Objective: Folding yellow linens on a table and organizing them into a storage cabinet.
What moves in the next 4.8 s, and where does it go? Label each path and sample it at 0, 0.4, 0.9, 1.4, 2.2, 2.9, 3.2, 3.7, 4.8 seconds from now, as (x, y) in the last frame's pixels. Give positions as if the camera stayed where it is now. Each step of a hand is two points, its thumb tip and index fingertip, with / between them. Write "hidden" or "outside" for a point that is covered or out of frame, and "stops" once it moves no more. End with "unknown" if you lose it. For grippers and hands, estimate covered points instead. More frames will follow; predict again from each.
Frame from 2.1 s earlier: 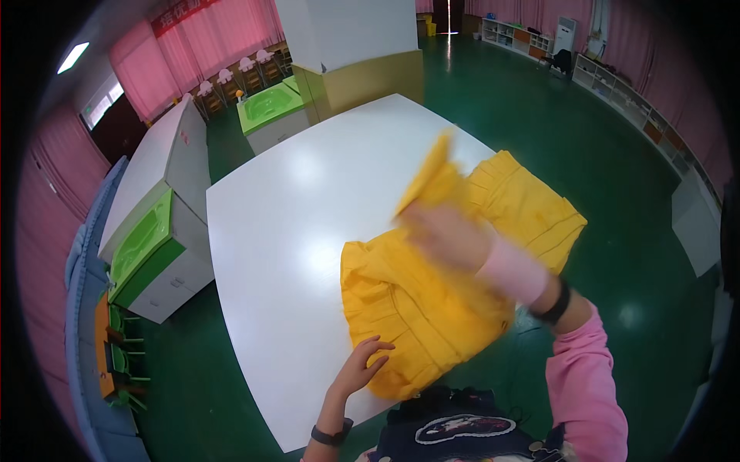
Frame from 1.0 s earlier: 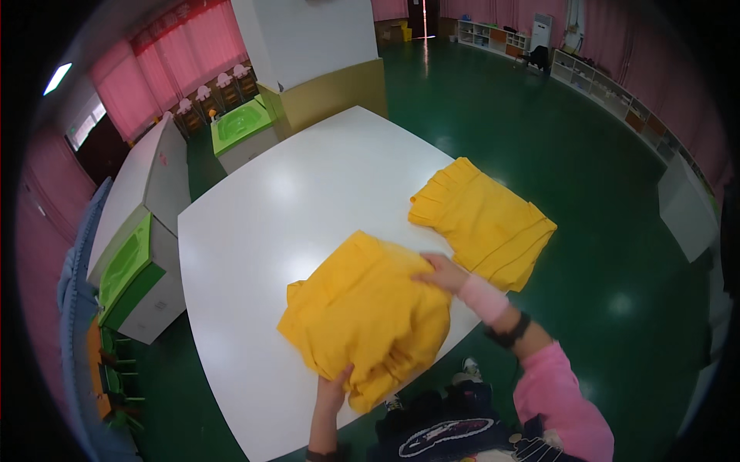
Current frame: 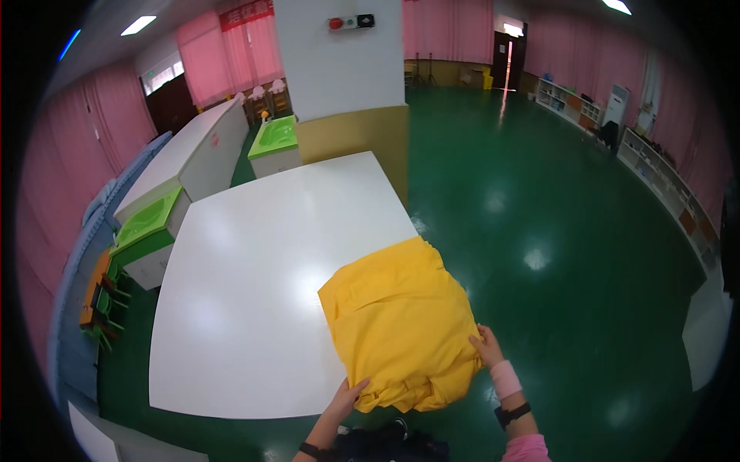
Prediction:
yellow ruffled linen: (400, 333) (407, 335) (385, 313) stops
left hand: (368, 381)/(368, 373) (356, 423)/(356, 416) outside outside unknown
right hand: (470, 338)/(475, 327) (477, 343)/(481, 333) (461, 326)/(472, 314) outside outside unknown

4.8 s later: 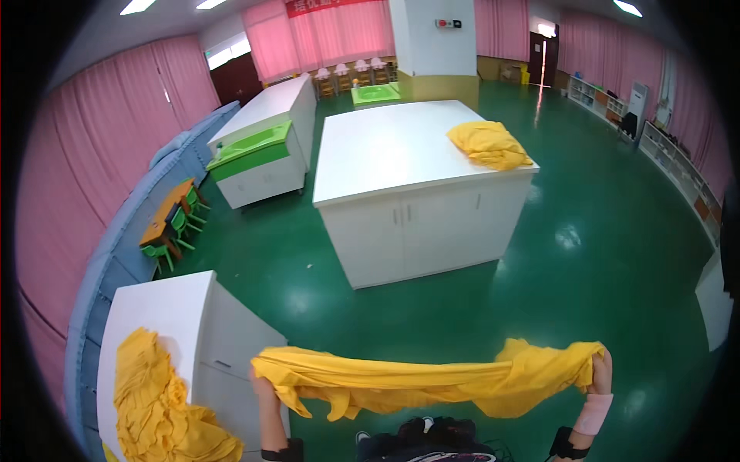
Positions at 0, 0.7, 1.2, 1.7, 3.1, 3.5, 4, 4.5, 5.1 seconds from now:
yellow ruffled linen: (428, 381) (435, 222) (385, 97) (377, 125) (372, 132) (401, 142) (406, 153) (425, 170) (414, 138)
left hand: (257, 360)/(269, 353) (283, 217)/(280, 210) (342, 114)/(328, 109) (360, 168)/(352, 160) (295, 129)/(295, 129) (334, 174)/(329, 174) (317, 207)/(318, 203) (303, 231)/(302, 226) (238, 195)/(241, 192)
right hand: (592, 349)/(587, 345) (544, 234)/(535, 235) (450, 99)/(458, 84) (404, 151)/(404, 141) (435, 95)/(435, 94) (509, 150)/(509, 150) (540, 183)/(539, 184) (577, 219)/(576, 221) (538, 146)/(539, 143)

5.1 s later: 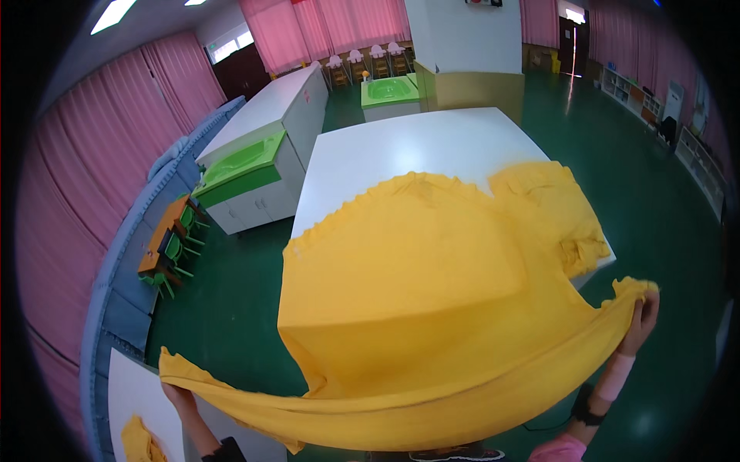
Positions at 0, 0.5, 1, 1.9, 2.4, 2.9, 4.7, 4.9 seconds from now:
yellow ruffled linen: (410, 318) (357, 277) (374, 262) (413, 240) (427, 237) (372, 213) (383, 277) (395, 253)
left hand: (163, 363)/(167, 350) (220, 318)/(210, 312) (336, 292)/(322, 276) (365, 273)/(352, 253) (416, 231)/(407, 211) (354, 232)/(356, 228) (251, 292)/(258, 285) (257, 230)/(260, 219)
right hand: (638, 297)/(641, 291) (386, 191)/(383, 183) (445, 235)/(455, 215) (542, 197)/(557, 196) (583, 91)/(583, 94) (316, 93)/(314, 84) (538, 246)/(534, 237) (501, 201)/(502, 197)

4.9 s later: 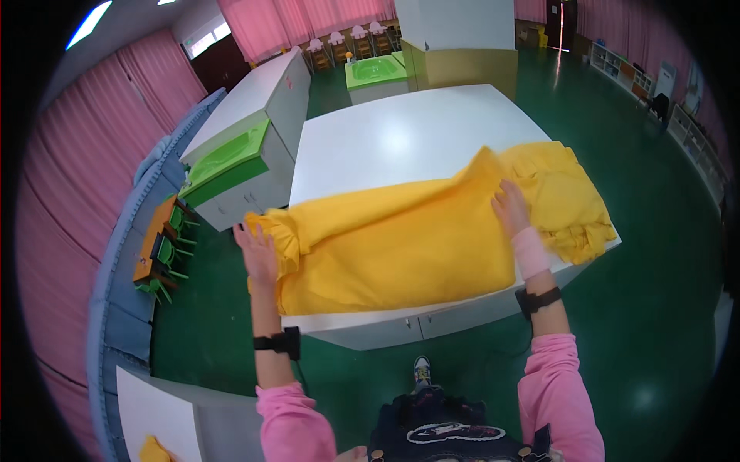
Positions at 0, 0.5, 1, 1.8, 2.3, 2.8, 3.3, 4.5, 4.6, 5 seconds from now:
yellow ruffled linen: (393, 248) (379, 241) (401, 220) (389, 238) (434, 170) (555, 155) (555, 194) stops
left hand: (243, 239)/(245, 226) (330, 298)/(320, 283) (380, 292)/(387, 286) (359, 281)/(361, 277) (399, 174)/(402, 173) (535, 170)/(524, 165) (517, 257)/(514, 257) (500, 443)/(495, 439) outside outside
right hand: (503, 187)/(502, 182) (481, 256)/(486, 254) (410, 163)/(418, 148) (437, 258)/(436, 255) (474, 121)/(470, 124) (600, 140)/(591, 133) (602, 252)/(603, 247) (582, 279)/(581, 268) (565, 300)/(563, 290) outside

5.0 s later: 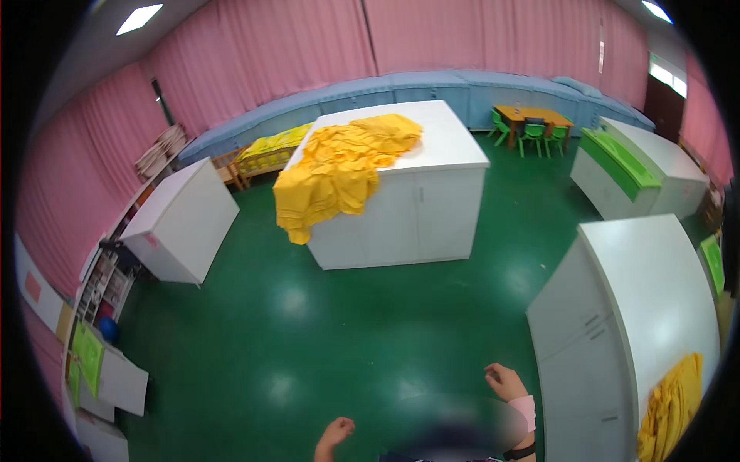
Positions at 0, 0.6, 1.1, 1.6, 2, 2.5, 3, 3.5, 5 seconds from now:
yellow ruffled linen: hidden hidden hidden (372, 146) (378, 143) (411, 138) (427, 199) (447, 291) (647, 294)
left hand: (352, 423)/(352, 421) (308, 337)/(311, 337) (289, 276)/(291, 278) (321, 193)/(323, 194) (334, 174)/(335, 173) (347, 173)/(350, 177) (415, 205)/(420, 207) (486, 221)/(492, 223) (574, 232)/(568, 218)
right hand: (491, 377)/(491, 370) (413, 275)/(415, 272) (373, 207)/(375, 207) (403, 153)/(408, 136) (426, 117)/(427, 118) (462, 99)/(465, 98) (444, 212)/(461, 208) (402, 424)/(412, 427) (616, 426)/(614, 445)

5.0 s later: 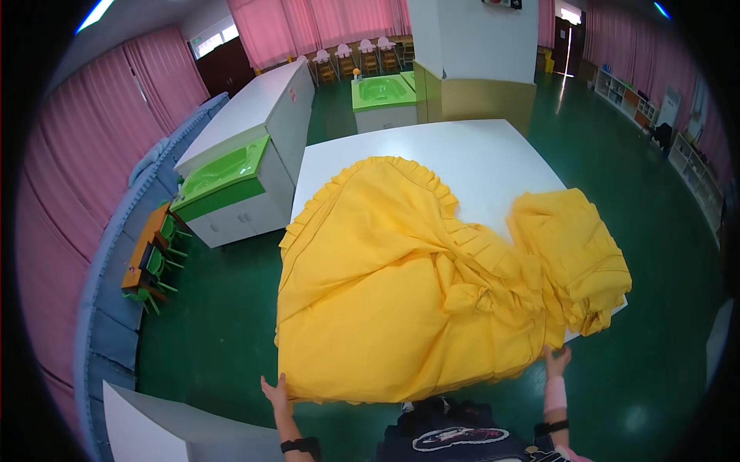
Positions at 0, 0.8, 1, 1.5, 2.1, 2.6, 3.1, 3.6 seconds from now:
yellow ruffled linen: (399, 289) (388, 297) (405, 309) (395, 374) (323, 461) outside (279, 239) (328, 224)
left hand: (281, 378)/(259, 376) (240, 364)/(246, 362) (273, 387)/(281, 382) (221, 414)/(228, 405) (164, 430)/(171, 419) (146, 397)/(152, 388) (78, 164)/(82, 153) (181, 213)/(181, 201)
right hand: (546, 348)/(566, 344) (574, 355)/(570, 337) (513, 390)/(496, 383) (507, 422)/(502, 418) outside outside (631, 7)/(629, 10) (602, 162)/(596, 155)

